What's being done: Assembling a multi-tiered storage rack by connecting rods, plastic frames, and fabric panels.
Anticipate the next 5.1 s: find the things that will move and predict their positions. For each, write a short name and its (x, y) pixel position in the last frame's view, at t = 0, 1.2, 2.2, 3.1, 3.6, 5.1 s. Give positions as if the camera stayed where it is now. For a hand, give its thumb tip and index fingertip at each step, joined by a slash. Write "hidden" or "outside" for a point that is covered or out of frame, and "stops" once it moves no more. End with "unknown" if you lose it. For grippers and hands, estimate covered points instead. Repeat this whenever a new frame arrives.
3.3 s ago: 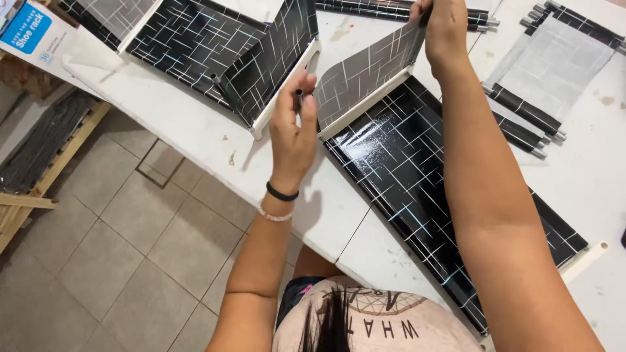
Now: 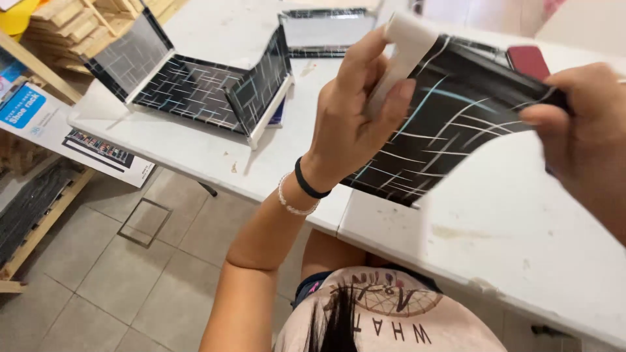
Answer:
black patterned rack section with white frames: (440, 122) (406, 155) (410, 132) (383, 149) (394, 147) (371, 102)
left hand: (405, 86)/(391, 34) (374, 121)/(375, 84) (356, 102)/(366, 95) (338, 109)/(341, 142) (339, 123)/(352, 151) (314, 123)/(307, 122)
right hand: (536, 113)/(545, 96) (493, 164)/(504, 165) (601, 111)/(514, 115) (560, 82)/(548, 119) (520, 77)/(505, 130) unknown

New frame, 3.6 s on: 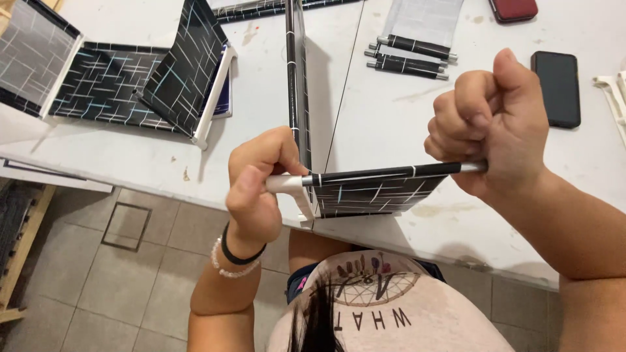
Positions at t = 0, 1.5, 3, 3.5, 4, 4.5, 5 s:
black patterned rack section with white frames: (342, 176) (311, 103) (343, 126) (338, 135) (344, 134) (340, 137) (339, 141)
left hand: (256, 168)/(293, 181) (239, 149)/(233, 145) (282, 183)/(260, 153) (261, 149)/(269, 149) (264, 149)/(265, 143) (253, 151)/(268, 141) (249, 151)/(250, 125)

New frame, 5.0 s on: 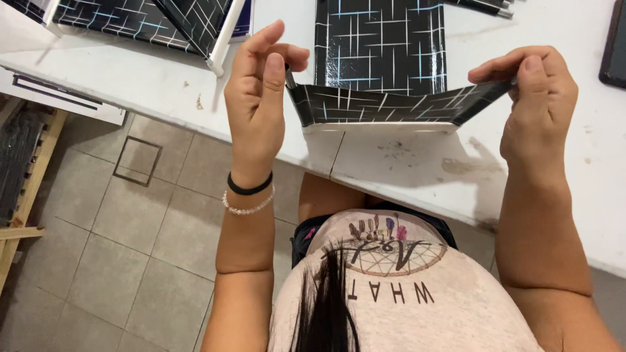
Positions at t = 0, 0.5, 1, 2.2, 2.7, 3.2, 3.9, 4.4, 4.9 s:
black patterned rack section with white frames: (381, 61) (381, 61) (382, 52) (390, 49) (383, 54) (381, 58) outside outside (470, 74)
left hand: (276, 58)/(280, 25) (316, 11)/(313, 53) (325, 38)/(302, 78) (303, 82)/(294, 59) (303, 83)/(294, 59) (305, 123)/(293, 98) (298, 72)/outside outside (387, 134)/(419, 112)
right hand: (527, 56)/(499, 63) (533, 59)/(509, 67) (528, 56)/(508, 66) (490, 78)/(506, 60) (488, 79)/(505, 57) (481, 126)/(492, 83) outside (527, 89)/(521, 66) outside

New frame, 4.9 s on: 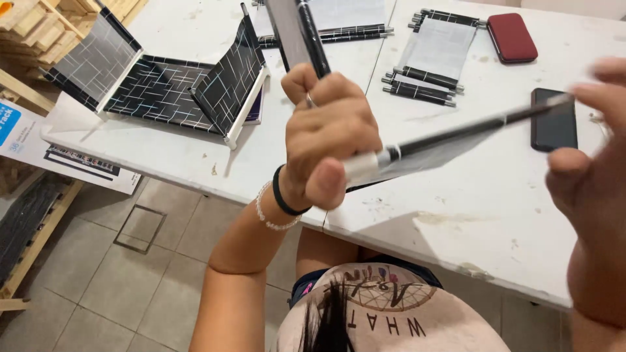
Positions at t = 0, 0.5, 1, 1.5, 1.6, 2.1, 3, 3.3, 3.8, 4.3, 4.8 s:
black patterned rack section with white frames: (377, 137) (336, 161) (351, 186) (341, 170) (344, 170) (326, 171) (365, 115) (382, 93) (356, 133) (358, 130) (357, 138)
left hand: (334, 160)/(363, 159) (326, 220)/(338, 214) (329, 194)/(381, 186) (343, 196)/(389, 180) (342, 196)/(387, 175) (274, 206)/(335, 193) (184, 100)/(220, 59) (199, 111)/(240, 92) (243, 81)/(238, 76) (265, 80)/(263, 76) (259, 91)/(258, 78)
right hand: (578, 161)/(570, 85) (492, 238)/(515, 190) (473, 222)/(495, 197) (469, 200)/(496, 174) (478, 208)/(521, 182) (512, 221)/(472, 154) (507, 97)/(498, 98) (522, 122)/(512, 120) (449, 185)/(447, 189) (415, 206)/(420, 221) (441, 190)/(445, 188)

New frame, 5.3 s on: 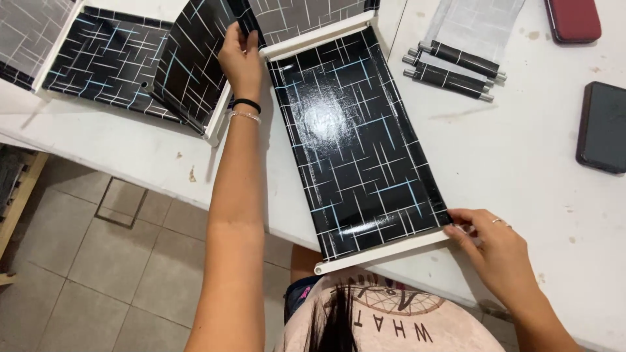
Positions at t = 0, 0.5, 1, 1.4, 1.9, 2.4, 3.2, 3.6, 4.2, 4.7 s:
black patterned rack section with white frames: (354, 142) (352, 140) (359, 141) (355, 135) (368, 136) stops
black patterned fabric panel with two rods: (474, 29) (474, 29) (471, 40) (476, 43) (477, 71) (413, 151) (414, 252) (412, 246) (434, 249) (430, 254)
left hand: (253, 30)/(249, 28) (258, 33)/(244, 27) (338, 191)/(329, 149) (350, 259)/(360, 244) (374, 224)/(356, 172) (331, 174)/(325, 163) (309, 267)/(317, 248) (311, 267)/(314, 261) (327, 269)/(333, 258) (336, 265)/(338, 249)
right hand: (451, 230)/(451, 214) (448, 226)/(451, 202) (484, 78)/(485, 66) (495, 65)/(497, 61) (586, 67)/(564, 78) (527, 137)/(512, 129) (466, 227)/(461, 217) (468, 227)/(464, 219) (481, 217)/(476, 207) (484, 217)/(478, 205)

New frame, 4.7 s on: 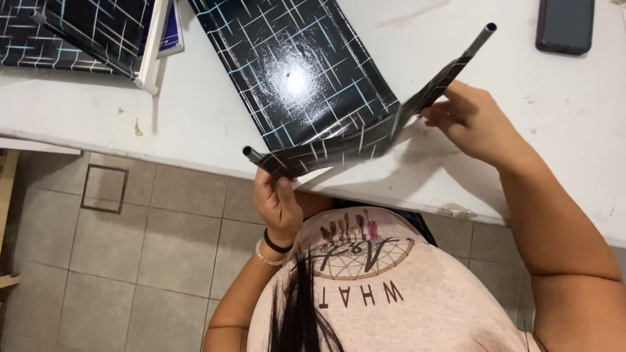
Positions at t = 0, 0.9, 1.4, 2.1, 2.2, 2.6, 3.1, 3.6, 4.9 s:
black patterned fabric panel with two rods: (357, 142) (370, 94) (370, 114) (368, 108) (364, 108) (370, 96) (383, 85) (377, 86) (388, 83)
left hand: (280, 182)/(282, 168) (289, 162)/(287, 147) (285, 158)/(285, 147) (285, 159)/(285, 147) (285, 160)/(285, 148) (287, 160)/(287, 146) (281, 158)/(284, 141) (285, 176)/(279, 148) (294, 170)/(294, 165)
right hand: (431, 115)/(424, 102) (451, 74)/(499, 12) (490, 36)/(485, 12) (499, 44)/(483, 30) (498, 46)/(487, 30) (470, 57)/(499, 14) (296, 129)/(282, 87) (265, 117)/(244, 94) (263, 131)/(254, 116)

